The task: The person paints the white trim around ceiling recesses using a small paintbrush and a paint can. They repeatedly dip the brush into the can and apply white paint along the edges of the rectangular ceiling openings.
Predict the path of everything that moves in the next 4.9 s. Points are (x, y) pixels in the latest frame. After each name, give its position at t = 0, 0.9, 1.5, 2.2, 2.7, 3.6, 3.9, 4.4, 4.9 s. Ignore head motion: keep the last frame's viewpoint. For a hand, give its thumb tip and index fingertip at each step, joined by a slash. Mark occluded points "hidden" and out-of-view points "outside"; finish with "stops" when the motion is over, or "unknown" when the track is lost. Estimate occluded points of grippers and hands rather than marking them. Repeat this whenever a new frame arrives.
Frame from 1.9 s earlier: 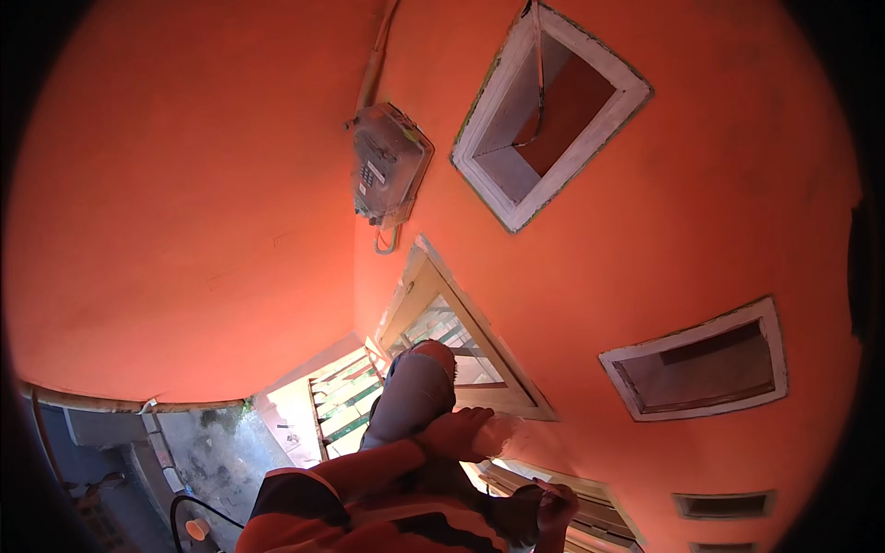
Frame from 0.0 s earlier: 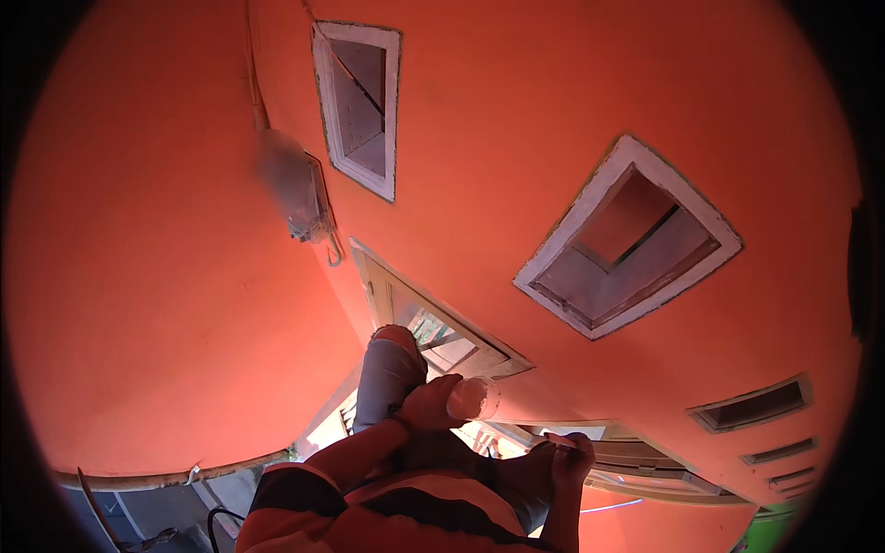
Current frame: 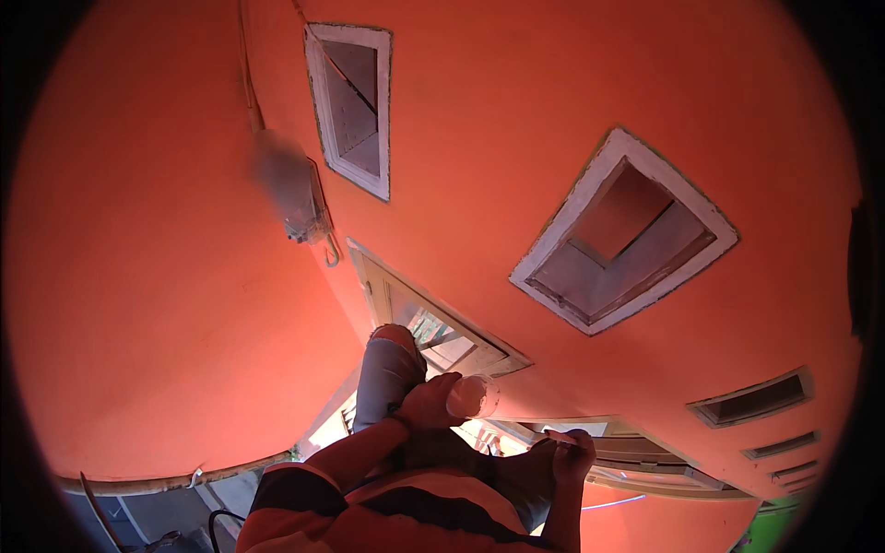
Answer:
small red-tipped paintbrush: (561, 437) (555, 433) (305, 180) (296, 203) (551, 410) (482, 400) (489, 400) (482, 408) (483, 409)
right hand: (578, 437)/(572, 436) (566, 440)/(575, 432) (293, 165)/(344, 121) (297, 178)/(307, 181) (561, 417)/(563, 403) (472, 405)/(479, 394) (482, 406)/(488, 396) (489, 416)/(482, 408) (488, 415)/(484, 408)

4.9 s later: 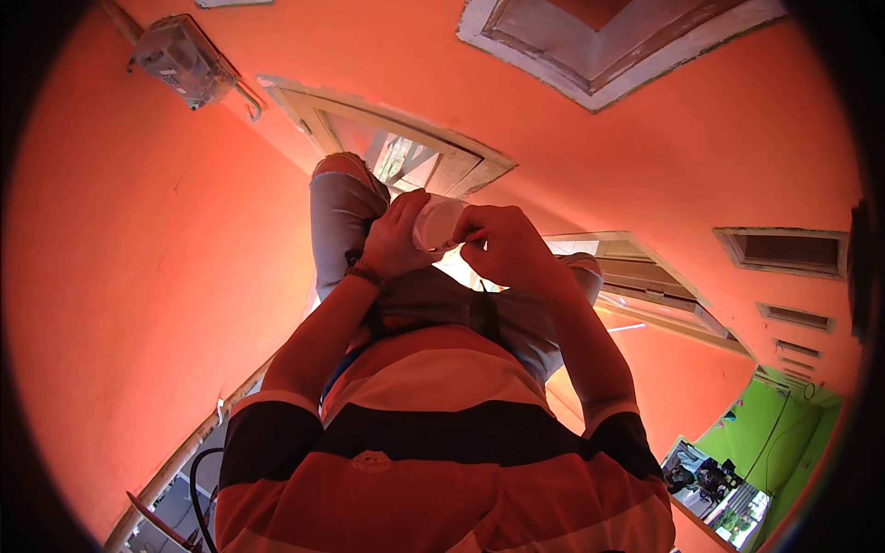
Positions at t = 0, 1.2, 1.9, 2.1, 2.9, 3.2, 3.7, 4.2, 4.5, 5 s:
small red-tipped paintbrush: (463, 238) (473, 220) (469, 236) (472, 228) (486, 228) (488, 228) (488, 229) (532, 200) (546, 144) (511, 113)
right hand: (471, 245)/(464, 237) (459, 223)/(472, 216) (452, 231)/(473, 232) (455, 222)/(475, 226) (497, 232)/(503, 223) (492, 241)/(500, 232) (496, 240)/(502, 228) (547, 212)/(557, 206) (529, 170)/(557, 170) (484, 136)/(497, 137)

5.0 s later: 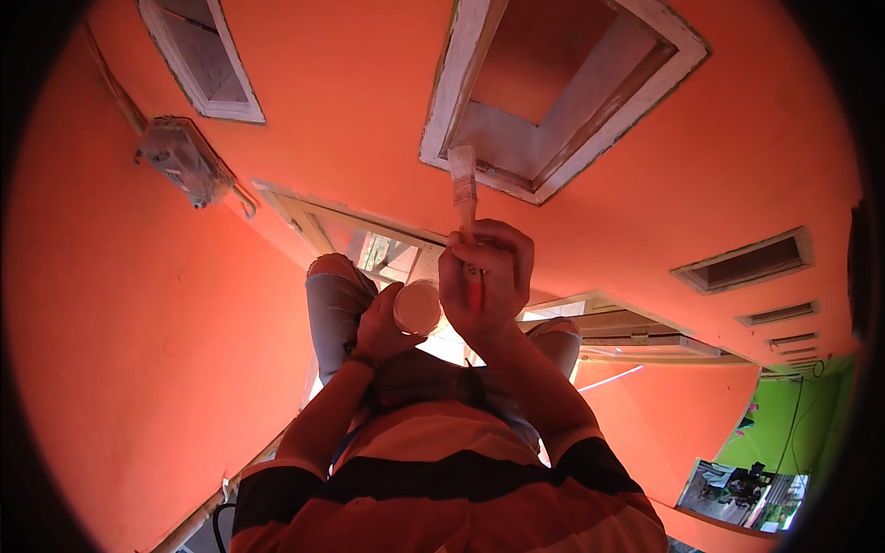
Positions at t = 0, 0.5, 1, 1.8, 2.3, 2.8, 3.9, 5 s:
small red-tipped paintbrush: (467, 224) (443, 230) (463, 223) (449, 224) (453, 218) (479, 228) (462, 204) (499, 211)
right hand: (448, 244)/(457, 248) (433, 246)/(440, 250) (438, 245)/(447, 246) (434, 243)/(444, 243) (438, 240)/(448, 240) (459, 248)/(467, 244) (459, 263)/(452, 254) (486, 223)/(482, 213)

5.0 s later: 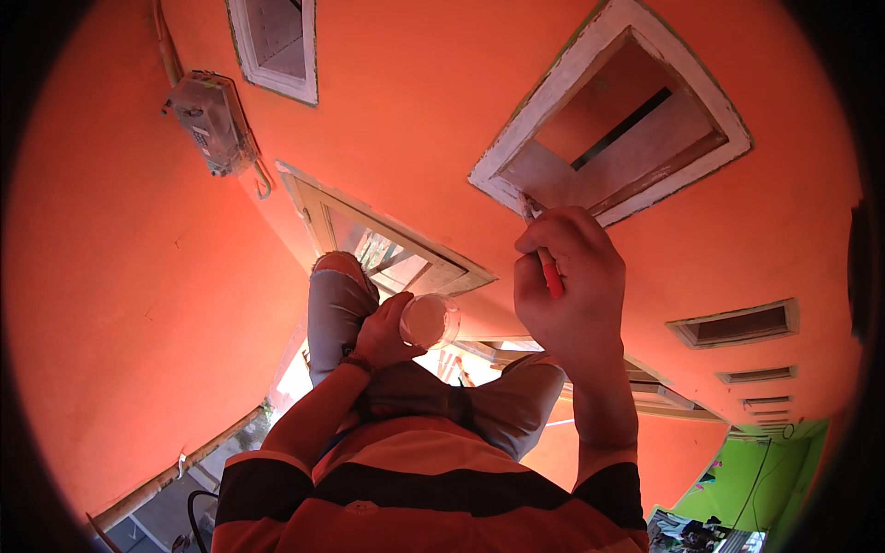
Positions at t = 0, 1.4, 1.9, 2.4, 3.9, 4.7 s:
small red-tipped paintbrush: (542, 246) (508, 238) (517, 239) (534, 244) (552, 260) (568, 198)
right hand: (526, 255)/(529, 245) (495, 283)/(498, 251) (500, 278)/(503, 258) (502, 281)/(517, 259) (529, 279)/(539, 268) (559, 194)/(583, 184)

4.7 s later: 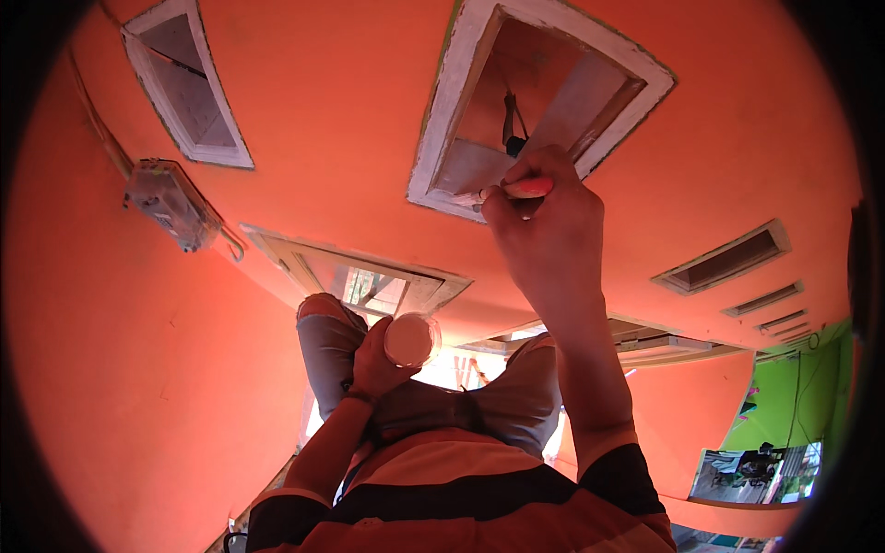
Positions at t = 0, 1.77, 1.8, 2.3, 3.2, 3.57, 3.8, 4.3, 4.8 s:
clear plastic paint cup: (411, 341) (412, 344) (411, 343) (411, 340) (404, 343) (404, 343) (408, 343) (399, 346) (395, 355)
small red-tipped paintbrush: (501, 192) (510, 202) (516, 207) (537, 219) (530, 248) (513, 258) (480, 284) (448, 231) (442, 217)
right hand: (491, 190)/(512, 174) (504, 194)/(525, 179) (508, 196)/(531, 182) (544, 214)/(564, 221) (523, 251)/(546, 264) (511, 261)/(543, 271) (471, 318)/(484, 304) (414, 299)/(423, 260) (397, 278)/(408, 255)

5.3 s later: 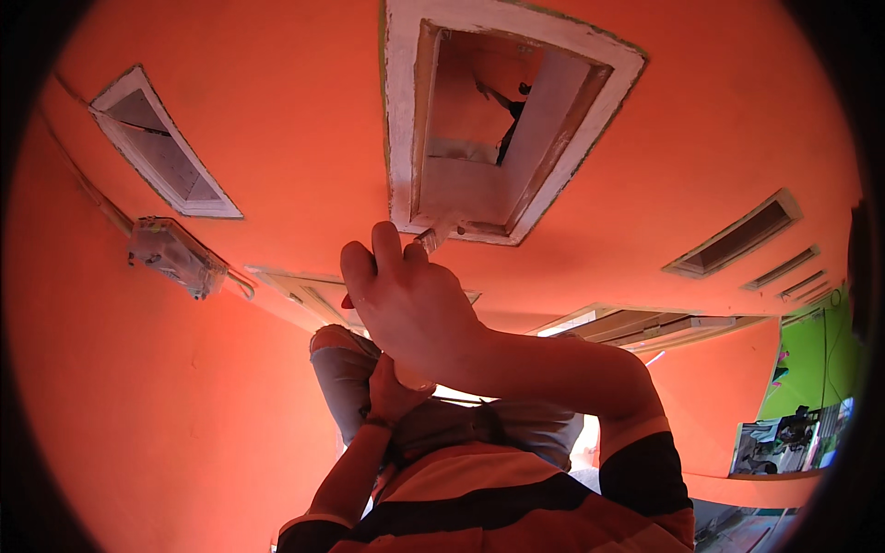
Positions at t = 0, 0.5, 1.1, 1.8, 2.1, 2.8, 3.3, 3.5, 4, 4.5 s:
clear plastic paint cup: (411, 379) hidden hidden (418, 364) (415, 365) (425, 363) stops
small red-tipped paintbrush: (422, 245) (416, 235) (419, 266) (492, 263) (457, 262) (521, 334) (458, 371) (441, 373) (452, 363) (448, 358)
right hand: (377, 293)/(385, 269) (366, 300)/(381, 275) (403, 343)/(403, 317) (471, 310)/(480, 295) (447, 310)/(454, 301) (529, 349)/(537, 339) (453, 379)/(455, 365) (439, 381)/(437, 367) (448, 369)/(453, 356) (442, 365)/(448, 354)

